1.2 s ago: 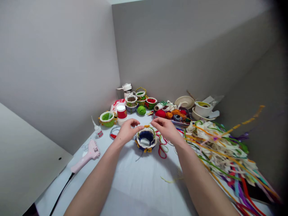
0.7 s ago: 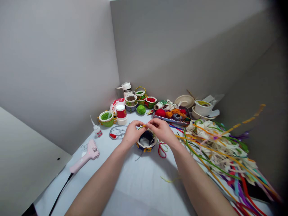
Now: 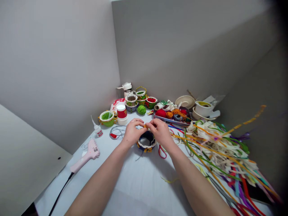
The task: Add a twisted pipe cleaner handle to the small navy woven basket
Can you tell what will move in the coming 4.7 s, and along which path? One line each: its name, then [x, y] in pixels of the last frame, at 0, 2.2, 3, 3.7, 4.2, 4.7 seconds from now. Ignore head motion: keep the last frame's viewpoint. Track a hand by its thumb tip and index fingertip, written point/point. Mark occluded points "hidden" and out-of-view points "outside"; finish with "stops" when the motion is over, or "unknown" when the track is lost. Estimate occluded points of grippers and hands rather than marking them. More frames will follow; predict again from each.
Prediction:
navy woven basket: [146, 141] [146, 139] [149, 128] [144, 115] [140, 119] [144, 119]
right hand: [147, 123]/[149, 128] [157, 150]/[156, 131] [148, 139]/[152, 123] [139, 121]/[147, 112] [137, 126]/[144, 117] [151, 120]/[149, 110]

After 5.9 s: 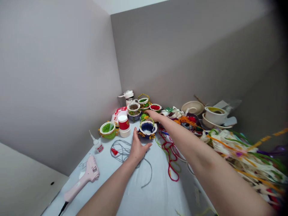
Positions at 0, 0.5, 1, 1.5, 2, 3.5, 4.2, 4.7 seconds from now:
navy woven basket: [148, 130] [148, 130] [147, 125] [146, 121] stops
green yarn ball: [145, 117] [182, 147] outside [181, 215] outside [179, 213] [181, 211] [187, 202]
gray yarn strand: [123, 151] [123, 151] [123, 151] [123, 151] [123, 151] [142, 145] [208, 91] [202, 122]
right hand: [145, 112]/[145, 109] [176, 148]/[178, 134] outside/[172, 190] outside/[173, 191] outside/[174, 191] outside/[175, 191] outside/[176, 192] [188, 214]/[185, 185]

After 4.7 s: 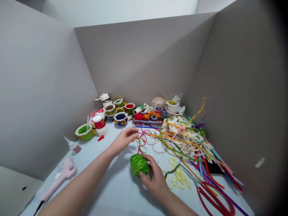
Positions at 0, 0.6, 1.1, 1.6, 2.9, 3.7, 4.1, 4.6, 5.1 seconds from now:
green yarn ball: [139, 165] [143, 157] [150, 106] [145, 111] stops
light green yarn strand: [139, 143] [139, 143] [139, 143] [139, 143] [134, 129] [125, 119] [127, 121] [129, 120] [136, 127]
bunch of orange and green pipe cleaners: [181, 143] [181, 143] [181, 143] [181, 143] [181, 143] [168, 149] [172, 134] [190, 125] [193, 130]
left hand: [140, 134]/[140, 132] [134, 174]/[131, 156] [136, 174]/[135, 165] [136, 176]/[137, 168] [142, 130]/[141, 129] [128, 104]/[127, 105] [127, 106]/[130, 107] [130, 109]/[132, 109] [134, 113]/[140, 114]
right hand: [142, 174]/[142, 157] [140, 162]/[141, 144] [147, 108]/[152, 102] [138, 121]/[140, 122] [140, 110]/[138, 111] [158, 150]/[159, 144] [171, 138]/[172, 141] [185, 122]/[191, 120] [142, 122]/[142, 126]

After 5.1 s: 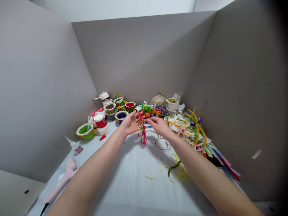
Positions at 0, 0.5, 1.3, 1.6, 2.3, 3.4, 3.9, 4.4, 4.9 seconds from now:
red yarn ball: [141, 115] [141, 115] [141, 115] [141, 115] [141, 115] [141, 114] [139, 118] [128, 127] [142, 149]
light green yarn strand: [141, 125] [144, 131] [132, 148] [136, 161] [115, 151] [145, 187] stops
left hand: [137, 111]/[142, 113] [136, 119]/[138, 118] [108, 118]/[110, 119] [116, 134]/[118, 136] [143, 142]/[143, 138] [141, 112]/[139, 111] [143, 123]/[138, 113] [129, 129]/[127, 121] [139, 153]/[139, 141]
right hand: [146, 121]/[145, 124] [149, 124]/[150, 126] [162, 137]/[161, 134] [157, 116]/[156, 113] [143, 82]/[145, 80] [145, 129]/[145, 128] [144, 120]/[146, 112] [139, 138]/[137, 141] [145, 145]/[149, 151]

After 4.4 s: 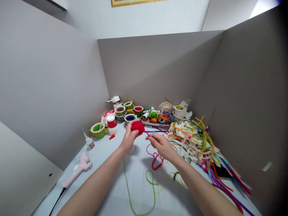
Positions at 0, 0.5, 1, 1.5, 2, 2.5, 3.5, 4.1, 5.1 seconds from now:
red yarn ball: [138, 128] [151, 149] [143, 130] [144, 124] [148, 131] [143, 131] [150, 147] [150, 114] [149, 119]
light green yarn strand: [148, 189] [148, 189] [148, 189] [148, 189] [148, 189] [148, 189] [148, 189] [148, 189] [136, 193]
left hand: [139, 130]/[138, 122] [149, 150]/[149, 140] [140, 128]/[144, 126] [142, 123]/[146, 124] [145, 130]/[149, 128] [142, 130]/[142, 124] [146, 144]/[148, 139] [137, 160]/[137, 161] [124, 158]/[125, 160]
right hand: [148, 138]/[146, 141] [153, 145]/[157, 151] [152, 146]/[156, 154] [153, 142]/[158, 148] [153, 144]/[159, 150] [152, 141]/[150, 139] [151, 149]/[151, 139] [149, 115]/[152, 111] [130, 154]/[130, 157]

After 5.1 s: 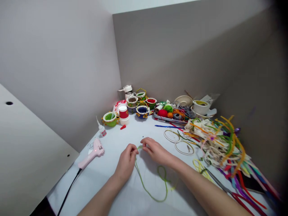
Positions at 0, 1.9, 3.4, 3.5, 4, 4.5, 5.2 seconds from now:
red paper cup: [123, 112] [130, 111] [184, 173] [183, 178] [162, 185] [162, 184] [164, 183]
stack of red paper cups: [124, 121] [130, 119] [133, 114] stops
black smartphone: [251, 184] [251, 184] [251, 184] [251, 184] [251, 184] [240, 171] [243, 174]
left hand: [137, 150]/[137, 153] [135, 118]/[126, 113] [160, 145]/[156, 134] [176, 180]/[173, 153] [171, 188]/[164, 163] stops
right hand: [143, 148]/[143, 150] [128, 108]/[132, 100] [195, 157]/[188, 155] [193, 161]/[186, 162] [262, 191]/[248, 184] [237, 173]/[244, 171] [231, 170]/[251, 175]

